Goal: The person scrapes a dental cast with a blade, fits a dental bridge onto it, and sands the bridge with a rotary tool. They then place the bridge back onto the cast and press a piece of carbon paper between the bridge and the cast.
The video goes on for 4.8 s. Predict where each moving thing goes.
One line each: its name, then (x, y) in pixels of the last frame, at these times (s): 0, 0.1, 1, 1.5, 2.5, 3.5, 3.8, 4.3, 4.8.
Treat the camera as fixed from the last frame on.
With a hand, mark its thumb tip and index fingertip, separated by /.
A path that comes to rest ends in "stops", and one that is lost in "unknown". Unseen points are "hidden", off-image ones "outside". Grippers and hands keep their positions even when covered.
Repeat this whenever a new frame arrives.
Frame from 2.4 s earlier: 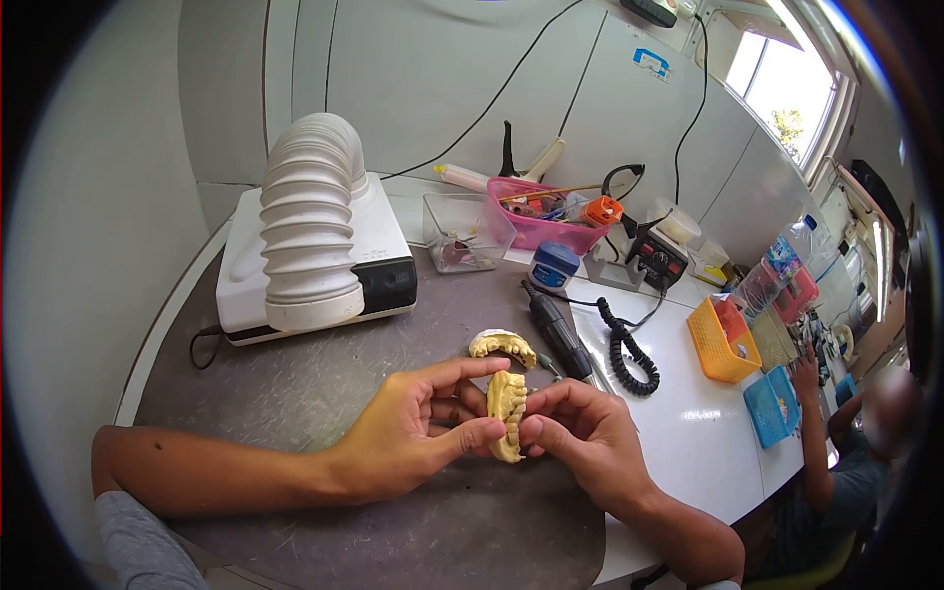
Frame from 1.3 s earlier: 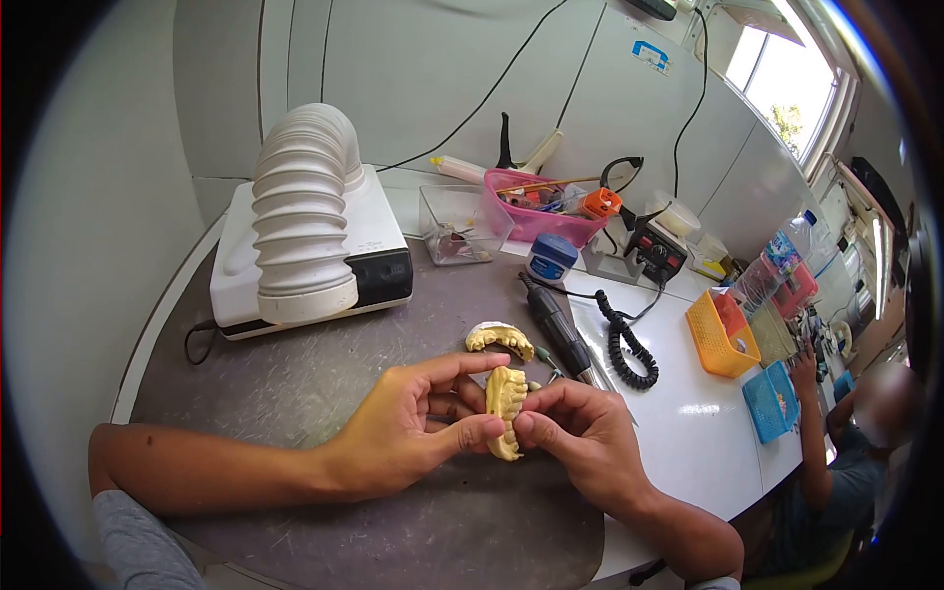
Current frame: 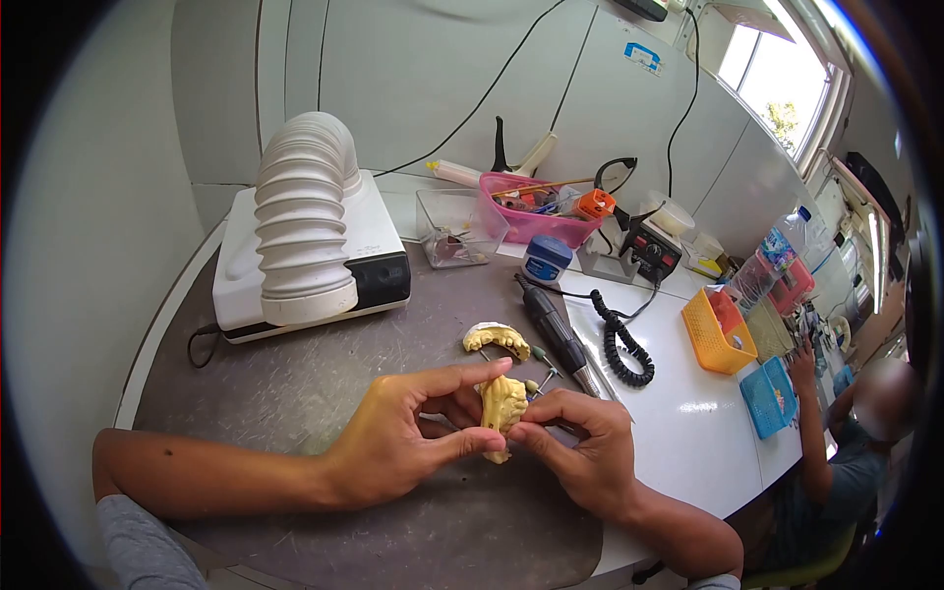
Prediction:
yellow horseshoe-shaped dental cast: (501, 414) (503, 415) (504, 417) (496, 407) (497, 410) (476, 461) (472, 467) stops
small tooth-colored dental bridge: hidden hidden (517, 423) (510, 415) (510, 415) (482, 454) (481, 459) stops
left hand: (495, 441)/(509, 360) (499, 451)/(507, 364) (497, 450)/(513, 361) (483, 413)/(464, 370) (484, 412)/(465, 374) (458, 486)/(476, 441) (457, 491)/(484, 449) stops
right hand: (513, 433)/(513, 420) (515, 433)/(514, 419) (516, 432)/(517, 420) (507, 453)/(529, 395) (509, 450)/(528, 410) (507, 477)/(499, 444) (507, 481)/(498, 445) (503, 486)/(497, 451) (504, 485)/(496, 453)

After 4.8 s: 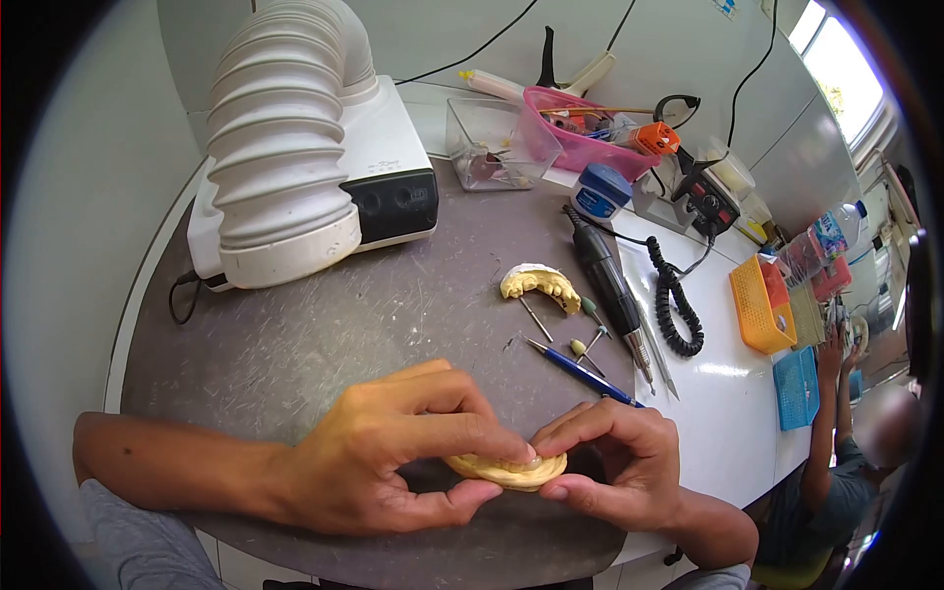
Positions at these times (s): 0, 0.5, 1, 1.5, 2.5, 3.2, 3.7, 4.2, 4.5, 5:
yellow horseshoe-shaped dental cast: (507, 469) (514, 467) (516, 475) (503, 474) (507, 483) (484, 448) (498, 452) (512, 456) (522, 459) (498, 420)
small tooth-colored dental bridge: (522, 462) (528, 460) (534, 468) (522, 465) hidden hidden hidden hidden hidden (503, 458)
left hand: (485, 491)/(524, 452) (494, 491)/(510, 446) (499, 497)/(523, 454) (502, 503)/(514, 455) (498, 501)/(508, 466) (472, 485)/(531, 387) (482, 480)/(540, 447) (483, 481)/(541, 453) (482, 484)/(543, 460) (478, 470)/(522, 357)
right hand: (544, 485)/(538, 445) (550, 466)/(542, 448) (539, 477)/(529, 456) (537, 477)/(525, 448) (534, 482)/(519, 448) (526, 474)/(522, 446) (518, 469)/(524, 444) (517, 470)/(525, 427) (522, 467)/(523, 430) (532, 473)/(546, 420)

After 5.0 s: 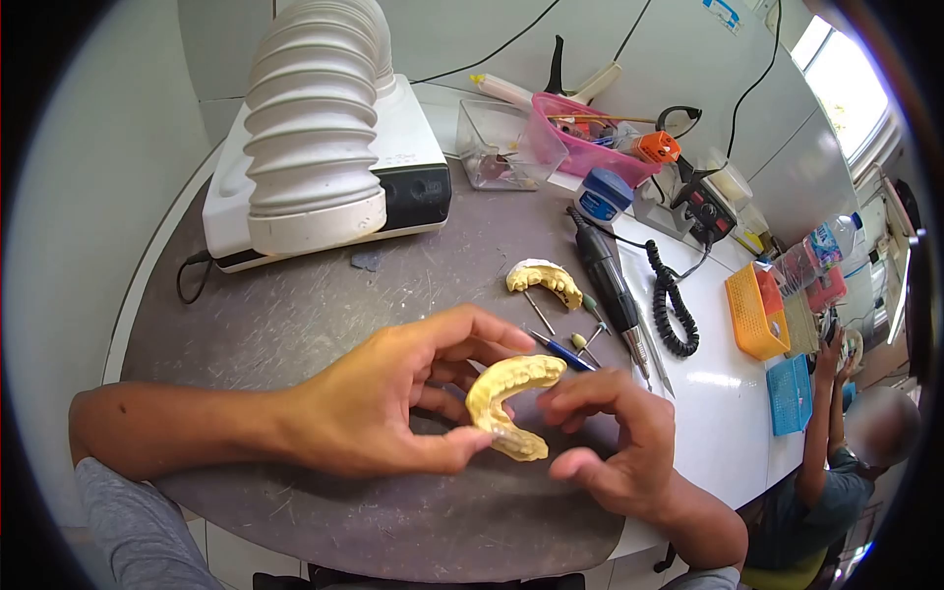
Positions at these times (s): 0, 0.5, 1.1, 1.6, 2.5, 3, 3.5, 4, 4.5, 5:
yellow horseshoe-shaped dental cast: (504, 403) (485, 442) (478, 485) (482, 487) (484, 487) (486, 487) (485, 485) (487, 472) stops
small tooth-colored dental bridge: (509, 440) hidden hidden hidden hidden hidden (476, 447) (501, 446) stops
small dark piece of carbon paper: (364, 261) (364, 261) (364, 261) (364, 261) (371, 265) (456, 299) (564, 344) (569, 398) (547, 437) (529, 449)
left hand: (484, 450)/(528, 344) (465, 418)/(492, 386) (489, 463)/(490, 432) (487, 464)/(477, 442) (485, 467)/(481, 442) (483, 466)/(479, 440) (483, 465)/(478, 440) (484, 455)/(494, 435) stops
right hand: (535, 458)/(550, 406) (530, 451)/(547, 422) (420, 298)/(420, 264) (390, 272)/(404, 263) (384, 270)/(395, 256) (370, 280)/(384, 265) (589, 318)/(594, 312) (595, 394)/(579, 377) (575, 435)/(563, 435) (557, 458)/(542, 450)

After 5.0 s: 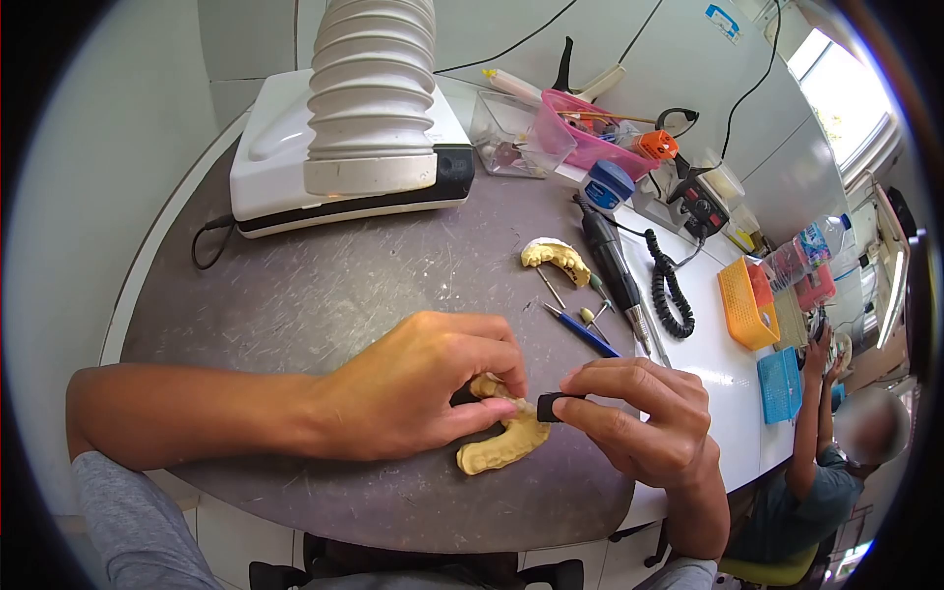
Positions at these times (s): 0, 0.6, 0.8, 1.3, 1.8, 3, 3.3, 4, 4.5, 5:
yellow horseshoe-shaped dental cast: (504, 432) (503, 434) (503, 433) (504, 434) (505, 434) (556, 403) (554, 403) (544, 403) stops
small tooth-colored dental bridge: (521, 406) (520, 405) (519, 405) (522, 406) (525, 406) hidden hidden (548, 422) stops
small dark piece of carbon paper: (550, 407) (543, 409) (543, 406) (548, 406) (550, 413) (593, 388) (613, 402) (580, 428) stops
left hand: (507, 415)/(511, 394) (508, 415)/(511, 394) (506, 416)/(512, 393) (513, 413)/(510, 393) (508, 414)/(505, 394) (508, 472)/(570, 427) (523, 432)/(552, 403) (532, 430)/(543, 413) stops
right hand: (575, 417)/(564, 406) (565, 425)/(554, 406) (563, 424)/(547, 407) (562, 415)/(549, 360) (562, 411)/(545, 394) (609, 388)/(611, 374) (624, 396)/(621, 383) (597, 428)/(590, 418) stops

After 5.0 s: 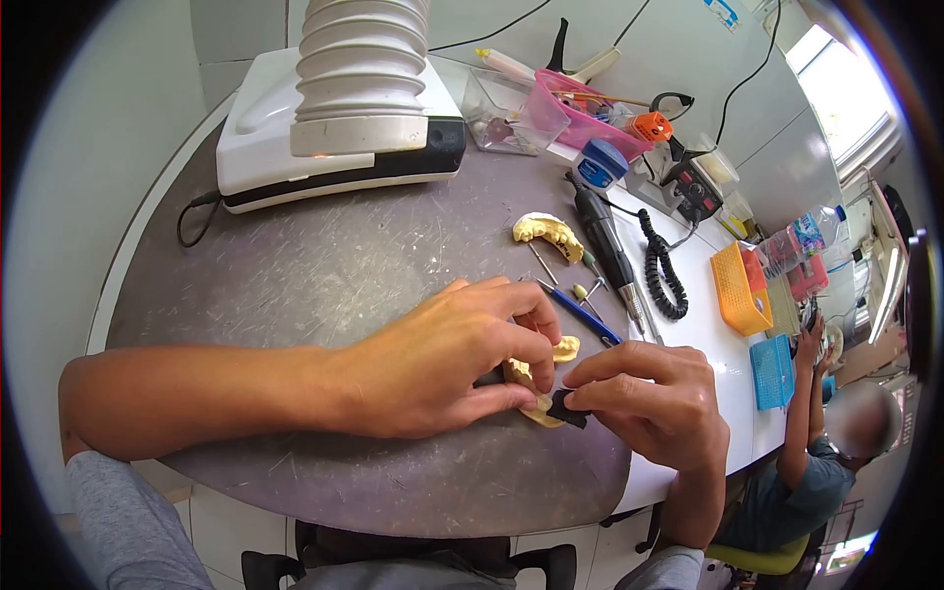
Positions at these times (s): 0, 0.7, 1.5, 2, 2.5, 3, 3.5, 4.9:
small tooth-colored dental bridge: (541, 401) (541, 401) (540, 402) (539, 402) (541, 402) (541, 402) (543, 405) (546, 363)
small dark piece of carbon paper: (568, 407) (566, 406) (563, 408) (562, 407) (563, 408) (567, 403) (581, 355) (581, 355)
black rotary tool with coiled cord: (606, 245) (606, 245) (606, 245) (606, 245) (606, 245) (606, 245) (606, 245) (784, 363)
left hand: (527, 410)/(533, 392) (530, 412)/(538, 392) (518, 406)/(530, 393) (520, 405)/(529, 394) (524, 410)/(535, 395) (527, 409)/(535, 396) (522, 416)/(540, 400) (544, 389)/(567, 360)
right hand: (586, 404)/(579, 398) (585, 400)/(576, 362) (573, 419)/(559, 390) (572, 410)/(560, 392) (572, 412)/(564, 395) (577, 410)/(571, 392) (680, 288)/(666, 259) (761, 307)/(733, 305)

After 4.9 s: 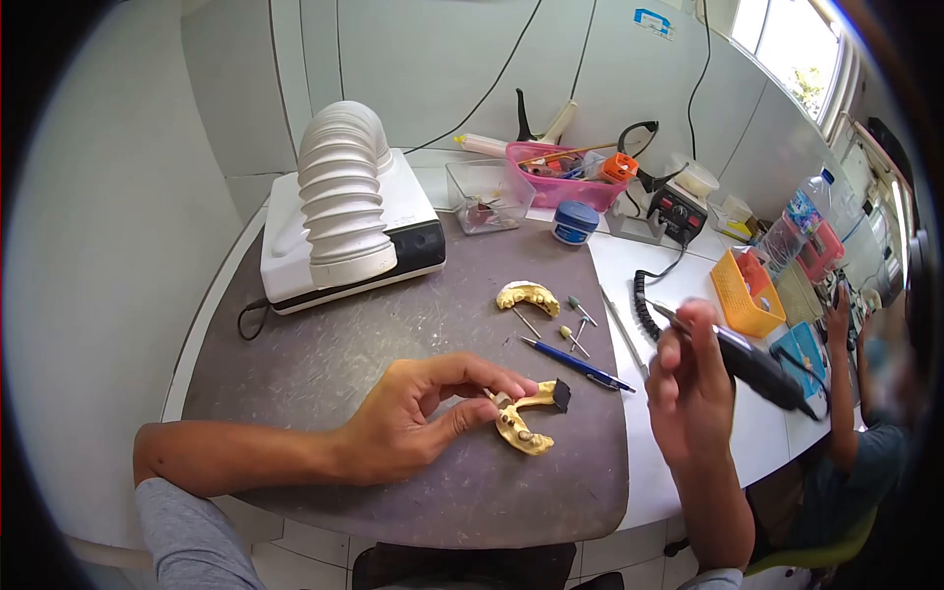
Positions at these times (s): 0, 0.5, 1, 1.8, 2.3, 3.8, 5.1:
small tooth-colored dental bridge: (500, 400) (499, 413) stops
black rotary tool with coiled cord: (745, 361) (718, 421) (639, 534) (586, 471) (586, 469) (576, 474) (575, 474)
left hand: (499, 418)/(517, 396) (494, 408)/(513, 407) (499, 417)/(513, 412) (489, 439)/(506, 417) (491, 431)/(506, 416) stops
right hand: (709, 315)/(681, 321) outside outside/(676, 575) (514, 459)/(547, 426) (514, 454)/(545, 428) (511, 466)/(541, 429) (508, 465)/(538, 427)

